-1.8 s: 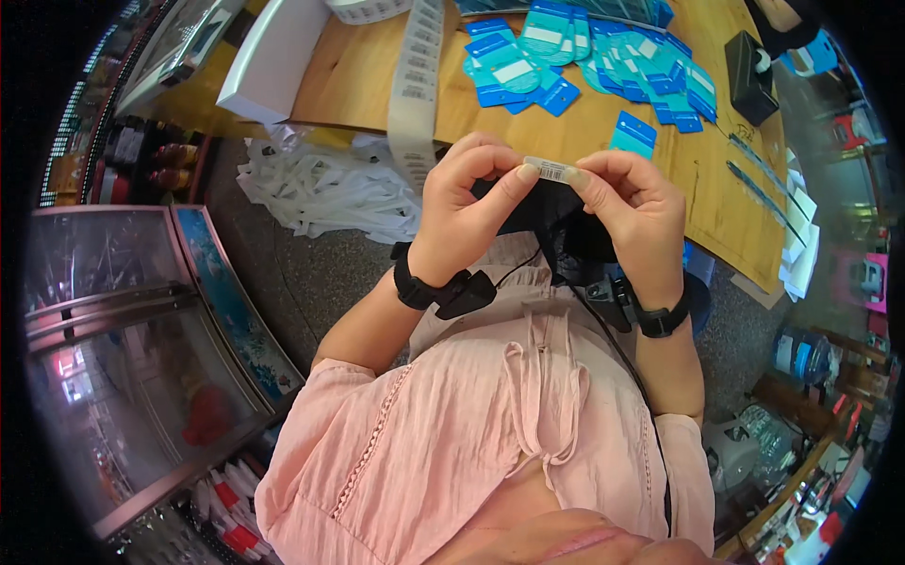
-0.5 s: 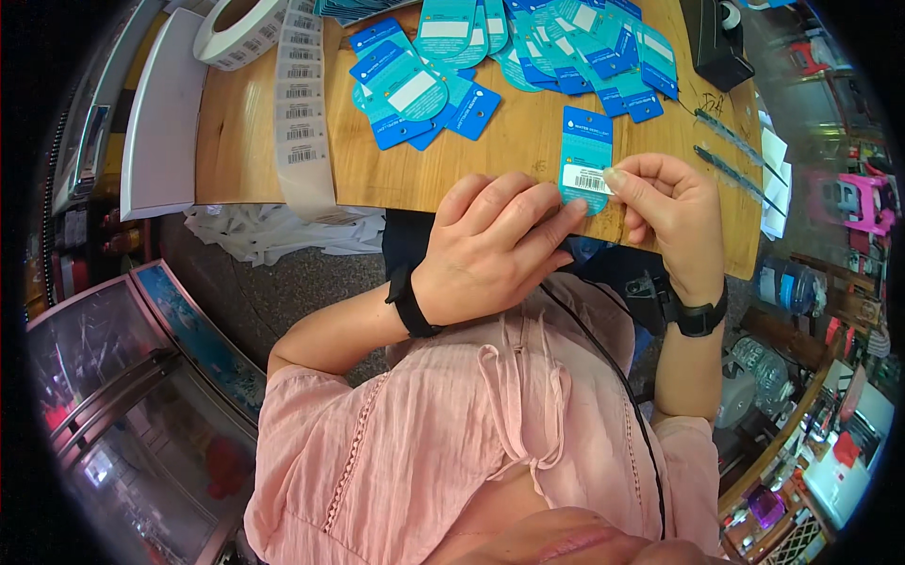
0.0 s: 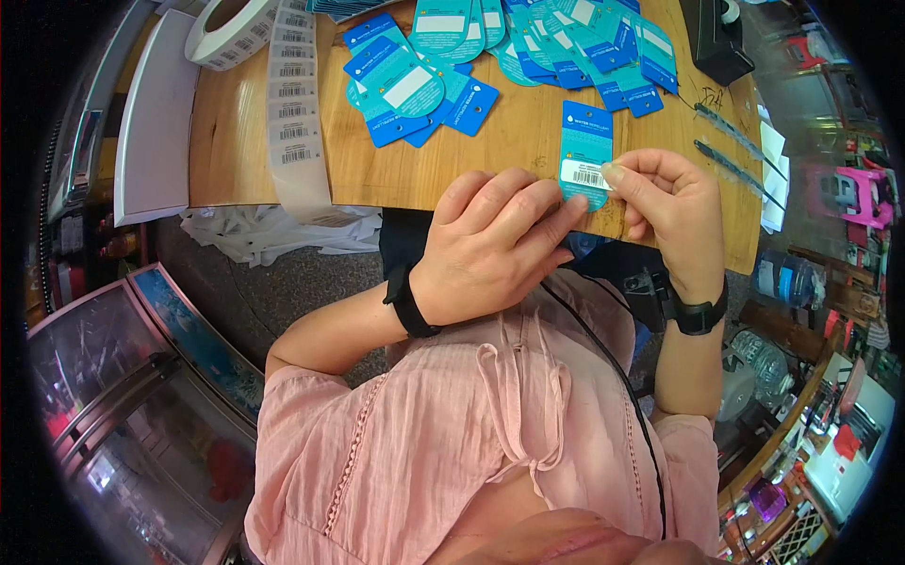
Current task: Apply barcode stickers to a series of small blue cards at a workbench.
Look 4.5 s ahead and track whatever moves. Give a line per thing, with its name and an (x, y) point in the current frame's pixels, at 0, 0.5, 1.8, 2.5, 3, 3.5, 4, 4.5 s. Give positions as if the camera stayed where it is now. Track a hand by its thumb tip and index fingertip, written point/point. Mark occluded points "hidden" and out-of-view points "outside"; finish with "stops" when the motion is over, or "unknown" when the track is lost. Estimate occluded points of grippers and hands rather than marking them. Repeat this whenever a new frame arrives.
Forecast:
blue and teal card: (585, 154) (586, 155) (587, 158) (606, 209) (765, 243) hidden hidden hidden
blue and teal card: hidden hidden hidden hidden hidden hidden (589, 162) (643, 180)
small pile of blue cards: (407, 89) (407, 89) (407, 89) (407, 89) (407, 89) (435, 90) (527, 140) (446, 101)
white barcode sticker: (585, 175) (583, 175) (582, 172) (589, 214) hidden hidden hidden hidden
left hand: (552, 254)/(577, 204) (552, 252)/(578, 203) (549, 253)/(577, 204) (543, 238)/(568, 185) (526, 233)/(563, 175) (508, 209)/(464, 119) (543, 241)/(547, 172) (535, 248)/(560, 181)
right hand: (608, 168)/(608, 167) (604, 168)/(606, 170) (602, 169)/(602, 168) (614, 237)/(612, 215) (763, 260)/(773, 253) (770, 265)/(780, 246) (586, 233)/(589, 194) (697, 193)/(683, 160)

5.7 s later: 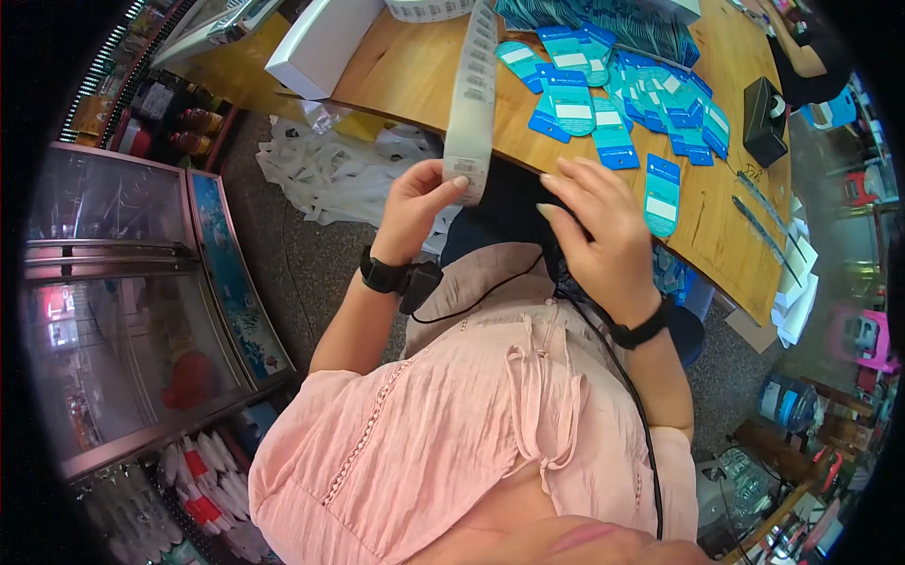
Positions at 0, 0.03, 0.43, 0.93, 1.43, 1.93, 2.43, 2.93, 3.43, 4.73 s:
blue and teal card: (611, 134) (611, 134) (611, 134) (611, 134) (611, 134) (611, 134) (611, 134) (611, 134) (611, 134) (628, 193)
white barcode sticker: hidden hidden (490, 165) (534, 191) (667, 200) (661, 215) (659, 217) (657, 217) (658, 213) hidden
strip of barcode stickers: (472, 102) (476, 103) (488, 103) (465, 85) stops
left hand: (456, 177)/(458, 164) (460, 180)/(464, 168) (478, 191)/(481, 170) (521, 202)/(511, 190) (605, 208)/(613, 175) (614, 251)/(651, 231) (611, 245)/(653, 229) (610, 249)/(656, 232) (612, 243)/(648, 230) (597, 227)/(625, 219)
right hand: (559, 204)/(559, 175) (545, 202)/(544, 173) (501, 173)/(499, 153) (557, 208)/(560, 182) (682, 212)/(681, 207) (679, 208)/(677, 213) (673, 209)/(672, 214) (670, 208)/(671, 215) (666, 210)/(672, 204) (661, 307)/(671, 287)

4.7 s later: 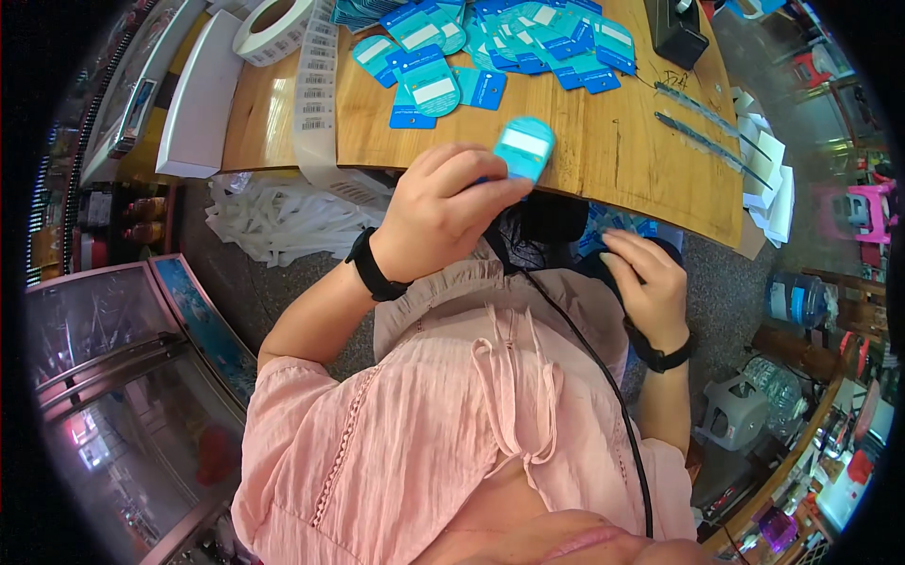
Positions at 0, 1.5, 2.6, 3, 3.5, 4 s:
blue and teal card: (520, 153) (549, 134) (551, 132) stops
white barcode sticker: hidden hidden (426, 207) (480, 199) (525, 166) (596, 150)
left hand: (500, 200)/(523, 182) (320, 183)/(324, 174) (410, 217)/(401, 203) (459, 203)/(447, 192) (496, 178)/(488, 161) (528, 213)/(550, 169)
right hand: (611, 257)/(615, 233) (565, 169)/(559, 143) (449, 213)/(450, 200) (501, 203)/(500, 187) (548, 172)/(552, 160) (613, 146)/(612, 144)

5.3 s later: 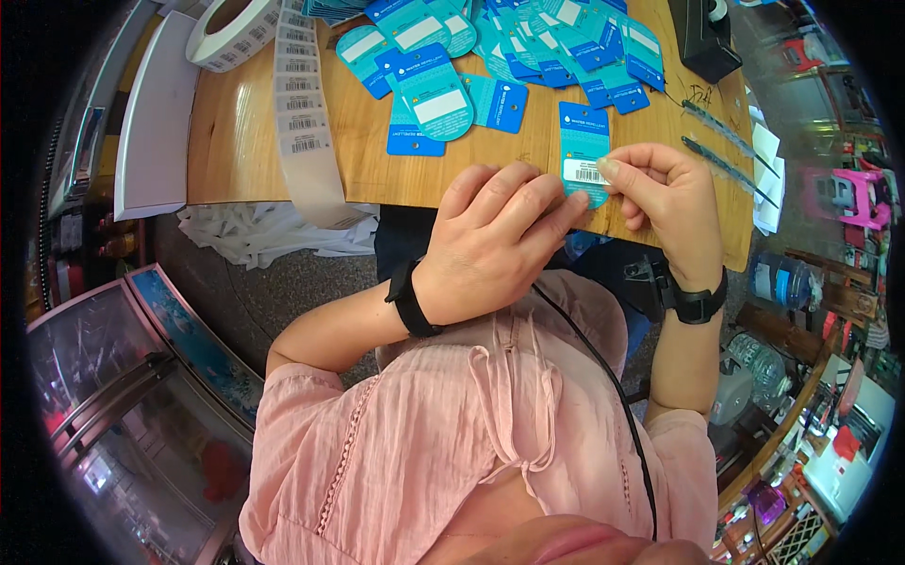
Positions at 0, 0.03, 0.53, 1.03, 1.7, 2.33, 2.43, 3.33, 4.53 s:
blue and teal card: (584, 154) (584, 154) (583, 155) (583, 154) (584, 189) hidden hidden hidden hidden
white barcode sticker: (585, 172) (585, 172) (584, 172) (584, 171) (585, 206) hidden hidden hidden hidden
left hand: (556, 230)/(577, 200) (555, 230)/(577, 200) (547, 237)/(582, 199) (548, 228)/(576, 196) (539, 226)/(578, 178) (536, 229)/(573, 177) (553, 234)/(586, 189) (620, 285)/(654, 243) (484, 214)/(478, 149)
right hand: (604, 162)/(602, 166) (604, 162)/(601, 166) (602, 162)/(602, 166) (596, 164)/(598, 162) (598, 238)/(597, 195) (603, 273)/(604, 243) (614, 252)/(615, 218) (565, 120)/(577, 129) (538, 229)/(536, 190)

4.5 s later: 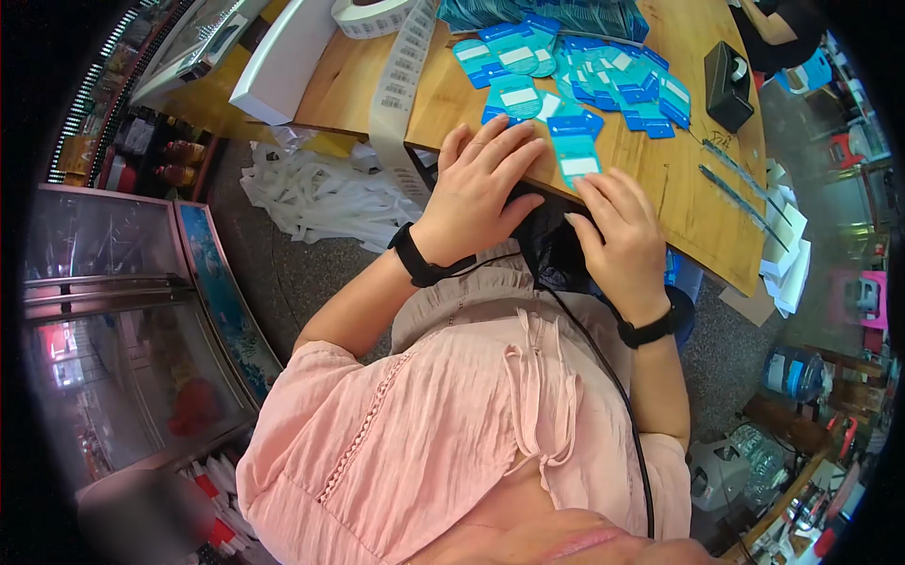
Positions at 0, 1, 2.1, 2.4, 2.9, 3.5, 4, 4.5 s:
blue and teal card: (575, 155) (645, 176) (624, 167) stops
blue and teal card: (564, 116) (598, 157) (577, 146) stops
white barcode sticker: hidden hidden hidden hidden hidden hidden (436, 216) (478, 221)
strip of barcode stickers: (392, 99) (392, 99) (392, 99) (392, 99) (392, 99) (429, 110) (439, 114) (404, 88)
left hand: (535, 199)/(541, 142) (567, 216)/(589, 167) (560, 213)/(590, 170) (560, 211)/(591, 169) (434, 170)/(418, 139) (416, 166)/(428, 178) (430, 177)/(435, 173) (464, 227)/(456, 214)
right hand: (575, 219)/(579, 183) (615, 239)/(633, 198) (601, 227)/(606, 190) (602, 227)/(606, 190) (609, 226)/(627, 184) (466, 215)/(456, 189) (455, 217)/(447, 206) (489, 232)/(493, 219)

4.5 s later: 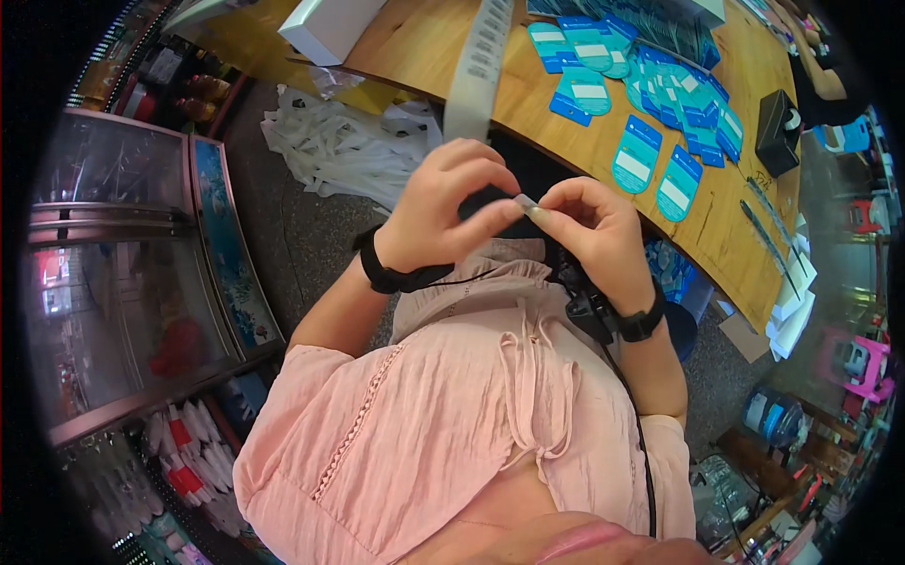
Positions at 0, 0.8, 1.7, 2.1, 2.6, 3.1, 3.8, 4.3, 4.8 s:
blue and teal card: (679, 184) (679, 184) (676, 196) (677, 197) (676, 196) (677, 194) (675, 196) (676, 191) (621, 290)
white barcode sticker: (527, 205) (678, 220) (671, 210) (673, 211) (671, 210) (671, 210) (669, 209) (674, 202) hidden
left hand: (513, 208)/(508, 193) (625, 198)/(639, 176) (619, 232)/(658, 213) (617, 236)/(659, 214) (617, 240)/(659, 213) (622, 232)/(653, 211) (615, 236)/(657, 212) (623, 223)/(655, 209) (618, 224)/(658, 185)
right hand: (535, 218)/(541, 206) (690, 230)/(691, 225) (688, 209)/(684, 216) (691, 212)/(687, 215) (689, 211)/(686, 214) (687, 209)/(685, 214) (684, 208)/(682, 212) (670, 242)/(699, 205) (654, 302)/(652, 292)

